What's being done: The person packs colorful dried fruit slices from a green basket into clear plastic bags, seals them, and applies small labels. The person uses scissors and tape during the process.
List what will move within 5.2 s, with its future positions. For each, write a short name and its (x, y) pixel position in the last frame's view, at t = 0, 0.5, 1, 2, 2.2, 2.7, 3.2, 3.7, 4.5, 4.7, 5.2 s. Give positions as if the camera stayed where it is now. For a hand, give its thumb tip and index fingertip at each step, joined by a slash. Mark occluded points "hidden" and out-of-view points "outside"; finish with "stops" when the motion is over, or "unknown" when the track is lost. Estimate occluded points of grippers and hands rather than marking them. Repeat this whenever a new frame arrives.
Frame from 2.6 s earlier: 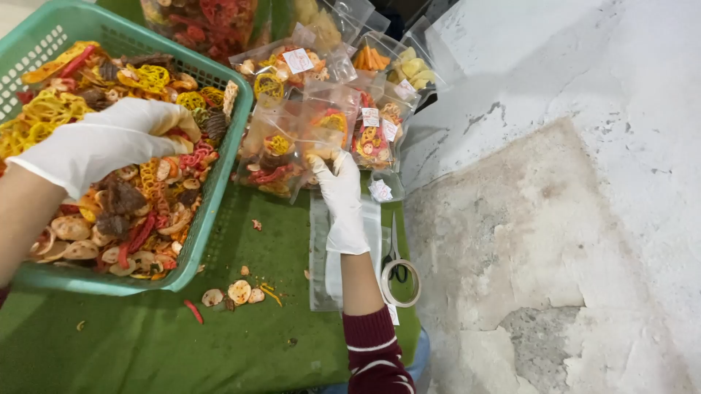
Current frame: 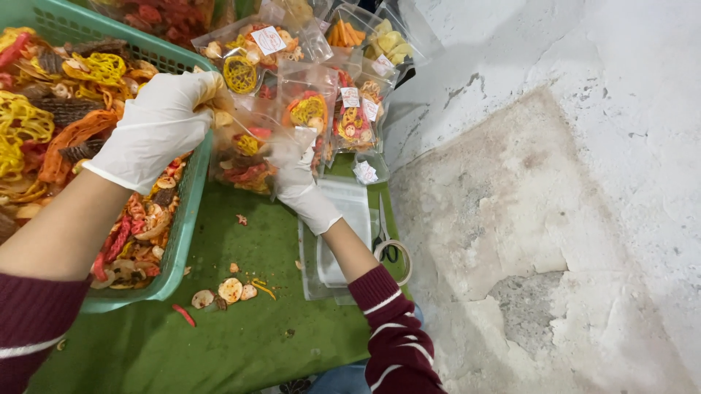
clear plastic bag of mixed dried slices: (250, 151) (251, 150) (257, 142) (256, 139) (259, 143) (253, 144) (271, 145) (264, 143) (263, 147) (265, 146) (274, 148)
left hand: (217, 120)/(224, 113) (222, 123)/(228, 111) (213, 115)/(225, 109) (221, 114)/(230, 107) (230, 117)/(237, 115) (237, 113)/(245, 109) (199, 75)/(191, 63) (122, 227)/(119, 211) (104, 212)/(119, 205) (86, 148)/(110, 139) (265, 115)/(284, 97)
right hand: (273, 153)/(278, 157) (288, 147)/(267, 126) (333, 102)/(328, 107) (291, 125)/(301, 86) (308, 134)/(317, 117) (308, 130)/(309, 136) (317, 135)/(315, 141) (314, 136)/(314, 139) (311, 141)/(307, 137) stops

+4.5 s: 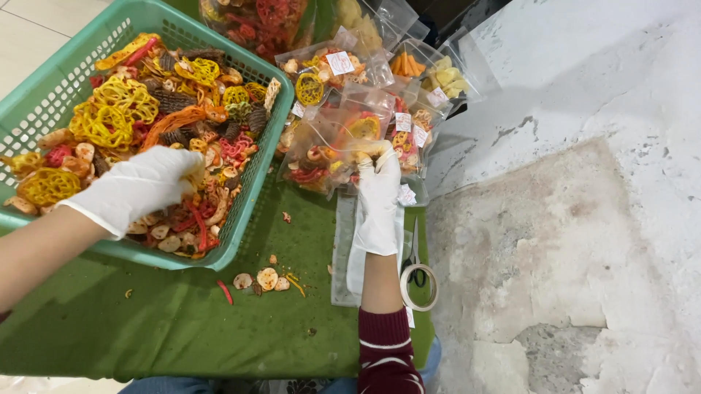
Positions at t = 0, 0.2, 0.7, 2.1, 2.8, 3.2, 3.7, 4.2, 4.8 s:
handful of pale dried slices: hidden hidden hidden hidden hidden hidden hidden (232, 112) (362, 100)
left hand: (182, 189)/(194, 185) (186, 133)/(205, 129) (329, 127)/(348, 113) (270, 133)/(261, 107) (201, 221)/(212, 190) (204, 229)/(204, 198) (193, 222)/(212, 209) (237, 130)/(256, 120) (367, 82)/(372, 85)

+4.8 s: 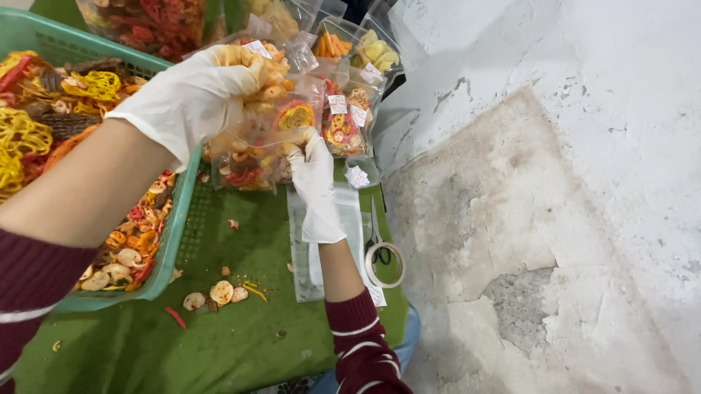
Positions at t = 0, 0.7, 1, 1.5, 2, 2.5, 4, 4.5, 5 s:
handful of pale dried slices: (267, 88) (259, 103) (251, 118) hidden hidden hidden hidden hidden hidden
left hand: (267, 67)/(274, 69) (265, 91)/(267, 98) (259, 88)/(264, 101) (244, 104)/(265, 117) (249, 109)/(250, 112) (249, 124)/(244, 113) (226, 138)/(224, 126) (228, 131)/(224, 117) (226, 124)/(223, 116)
right hand: (290, 146)/(287, 142) (287, 144)/(283, 144) (286, 144)/(283, 145) (287, 146)/(284, 145) (285, 145)/(282, 143) (290, 143)/(288, 143) (286, 136)/(291, 132) (299, 132)/(303, 131) (299, 136)/(302, 133)

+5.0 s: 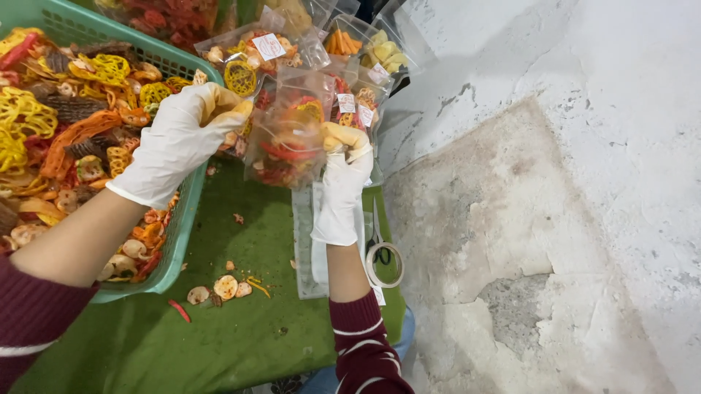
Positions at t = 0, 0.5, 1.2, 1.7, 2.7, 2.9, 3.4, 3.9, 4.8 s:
clear plastic bag of mixed dried slices: (285, 144) (263, 150) (264, 148) (286, 142) (258, 156) (260, 155) (257, 155) stops
left hand: (247, 116)/(244, 108) (246, 122)/(245, 112) (243, 122)/(243, 120) (234, 95)/(220, 109) (142, 170)/(135, 149) (139, 172)/(124, 151) (133, 185)/(159, 183) (107, 231)/(160, 207) (139, 269)/(164, 231)
right hand: (320, 133)/(323, 130) (310, 133)/(312, 129) (313, 131)/(314, 132) (329, 137)/(326, 134) (315, 147)/(308, 140) (315, 145)/(307, 139) (310, 139)/(307, 140) stops

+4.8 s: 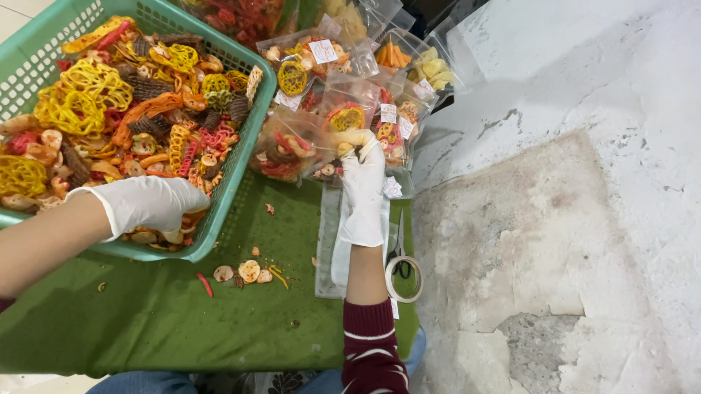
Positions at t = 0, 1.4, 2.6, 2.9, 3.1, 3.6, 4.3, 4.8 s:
clear plastic bag of mixed dried slices: (292, 147) (304, 146) (304, 158) (306, 158) (313, 161) (313, 160) (311, 159) (302, 157)
handful of orange dried slices: hidden (333, 82) (327, 137) (321, 142) (321, 149) (321, 149) (324, 149) hidden
left hand: (173, 239)/(201, 209) (346, 103)/(349, 103) (328, 149)/(342, 144) (323, 151)/(328, 146) (310, 156)/(312, 150) (308, 155)/(313, 148) (313, 145)/(313, 147) (313, 127)/(324, 130)
right hand: (344, 140)/(341, 140) (343, 144)/(345, 128) (333, 149)/(333, 150) (326, 147)/(329, 147) (343, 140)/(334, 141) (328, 149)/(337, 148) (338, 154)/(332, 152) (325, 153)/(340, 129)

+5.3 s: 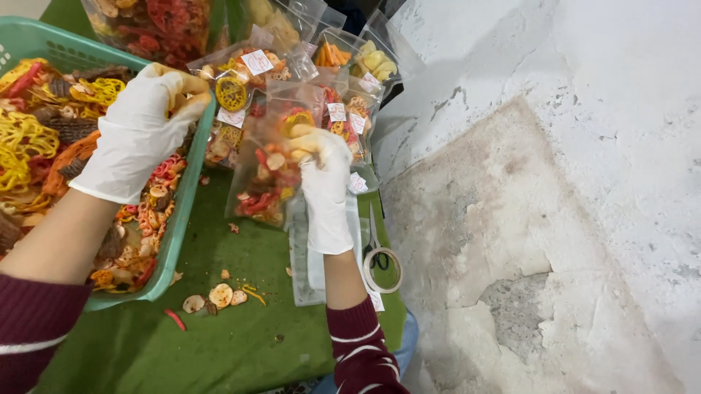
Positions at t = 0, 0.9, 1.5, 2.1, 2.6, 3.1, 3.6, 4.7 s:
clear plastic bag of mixed dried slices: (268, 175) (254, 168) (251, 169) (235, 195) (235, 195) (234, 210) (237, 160) (236, 157)
left hand: (205, 101)/(208, 94) (213, 122)/(208, 116) (195, 111)/(191, 117) (196, 119)/(196, 121) (192, 126)/(188, 138) (205, 119)/(205, 127) (215, 149)/(233, 146) (218, 151)/(229, 147)
right hand: (309, 151)/(299, 146) (291, 142)/(285, 146) (262, 148)/(267, 140) (268, 155)/(264, 149) (214, 327)/(212, 277) (262, 193)/(246, 185) (253, 116)/(256, 114) (286, 123)/(271, 112)

